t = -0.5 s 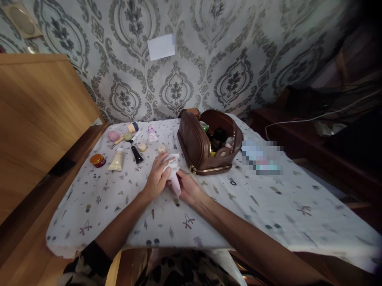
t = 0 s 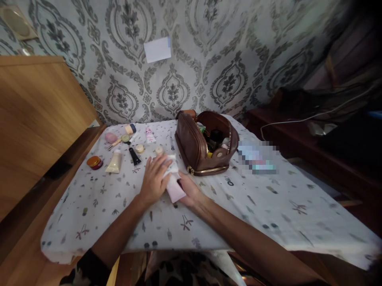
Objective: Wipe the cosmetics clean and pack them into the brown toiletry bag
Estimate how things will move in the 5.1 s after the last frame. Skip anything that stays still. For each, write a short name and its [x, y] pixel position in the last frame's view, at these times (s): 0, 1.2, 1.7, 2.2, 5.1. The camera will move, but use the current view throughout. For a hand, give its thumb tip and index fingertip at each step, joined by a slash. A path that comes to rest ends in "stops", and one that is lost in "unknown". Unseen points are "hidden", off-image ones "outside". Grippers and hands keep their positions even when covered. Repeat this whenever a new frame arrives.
white wipe: [171, 165] [154, 167] [161, 168] [161, 169] hidden
large pale pink tube: [175, 188] [160, 173] [173, 158] [171, 156] [200, 123]
left hand: [169, 173]/[173, 161] [156, 160]/[157, 161] [168, 170]/[167, 167] [169, 171]/[166, 175] unknown
right hand: [165, 166]/[161, 168] [158, 183]/[160, 173] [161, 180]/[163, 167] [168, 169]/[166, 161] [201, 121]/[198, 125]

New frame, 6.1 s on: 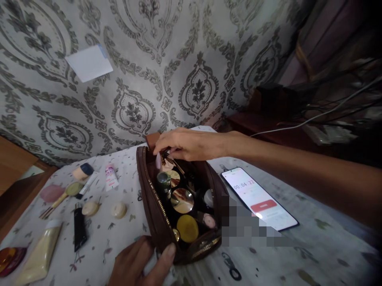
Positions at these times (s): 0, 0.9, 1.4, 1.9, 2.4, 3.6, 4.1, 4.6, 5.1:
white wipe: [167, 274] [129, 248] [78, 220] [67, 250] outside outside outside outside outside
black tube with silver cap: [79, 226] [79, 226] [66, 214] [79, 228] [108, 273] [95, 279] [100, 280] outside outside
small round cream jar: [90, 208] [90, 208] [90, 208] [92, 216] [102, 212] stops
left hand: [168, 276]/[171, 247] [116, 253]/[127, 225] [81, 228]/[72, 216] [74, 251]/[79, 240] [107, 285]/[106, 253] [88, 279]/[101, 253] [99, 282]/[106, 258] [59, 278]/[95, 263] outside/[100, 255]
right hand: [169, 155]/[154, 157] outside outside outside/[103, 283] outside/[107, 265] outside outside outside outside

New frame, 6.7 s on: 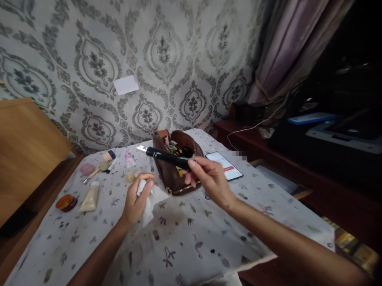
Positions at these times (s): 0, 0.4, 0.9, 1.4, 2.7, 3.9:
white wipe: [149, 199] [162, 202] [164, 201] [164, 202] [168, 209] [93, 199]
black tube with silver cap: [168, 158] [184, 117] [166, 135] [164, 139] hidden hidden
slim beige tube with gold cap: [93, 174] [93, 174] [93, 174] [93, 174] [93, 174] [107, 172]
left hand: [150, 180]/[154, 180] [162, 188]/[164, 188] [164, 191]/[166, 192] [165, 191]/[167, 193] [168, 214]/[169, 209] [98, 183]/[95, 180]
right hand: [187, 160]/[184, 172] [191, 109]/[195, 119] [166, 129]/[168, 132] [166, 137]/[167, 139] [149, 191]/[154, 202] [146, 201]/[146, 204]

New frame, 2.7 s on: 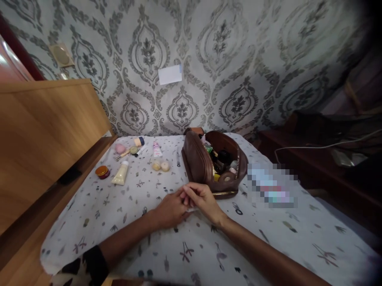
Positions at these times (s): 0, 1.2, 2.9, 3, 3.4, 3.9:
white wipe: [191, 208] [123, 176] [159, 192] [167, 198] [171, 206] [172, 218]
slim beige tube with gold cap: [125, 153] [137, 156] [170, 188] [172, 187] [171, 179] [184, 190]
left hand: [190, 212]/[191, 208] [130, 164]/[127, 160] [156, 167]/[168, 174] [171, 176]/[176, 180] [178, 184]/[177, 184] [185, 194]/[184, 202]
right hand: [182, 186]/[182, 197] [175, 194]/[171, 196] [179, 198]/[174, 191] [181, 197]/[178, 191] [177, 195]/[176, 190] [187, 193]/[179, 190]

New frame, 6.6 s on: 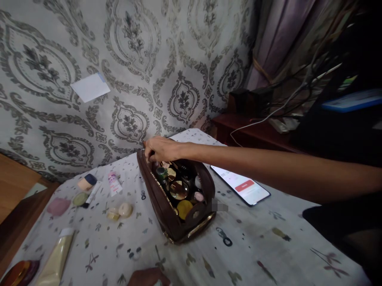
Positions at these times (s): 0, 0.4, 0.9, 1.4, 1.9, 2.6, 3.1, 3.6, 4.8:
white wipe: hidden hidden hidden hidden outside [94, 224] [91, 260] outside outside
slim white tube with black cap: [91, 195] [91, 195] [91, 195] [91, 195] [91, 195] hidden hidden [127, 237] [144, 241]
right hand: [154, 158]/[149, 163] [156, 149]/[148, 157] [151, 152]/[146, 157] [155, 141]/[146, 144] [138, 277]/outside [129, 282]/[125, 285] [131, 285]/outside [121, 281]/[126, 258] unknown

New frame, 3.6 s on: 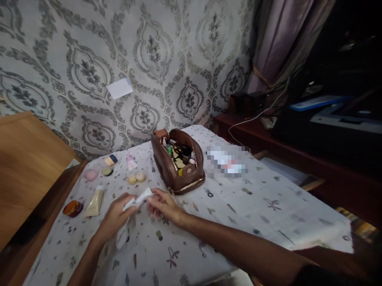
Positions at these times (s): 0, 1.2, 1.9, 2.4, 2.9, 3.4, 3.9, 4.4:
white wipe: [124, 226] [150, 230] [137, 226] [134, 223] [142, 219] [130, 225] [145, 236] [145, 236]
slim white tube with black cap: [142, 197] [154, 200] [155, 212] [141, 206] [148, 211] [142, 205] [153, 188] [164, 175]
left hand: [135, 201]/[137, 199] [150, 201]/[146, 187] [136, 197]/[138, 196] [132, 195]/[132, 198] [144, 200]/[139, 188] [126, 193]/[134, 194] [151, 210]/[156, 202] [154, 214]/[156, 203]

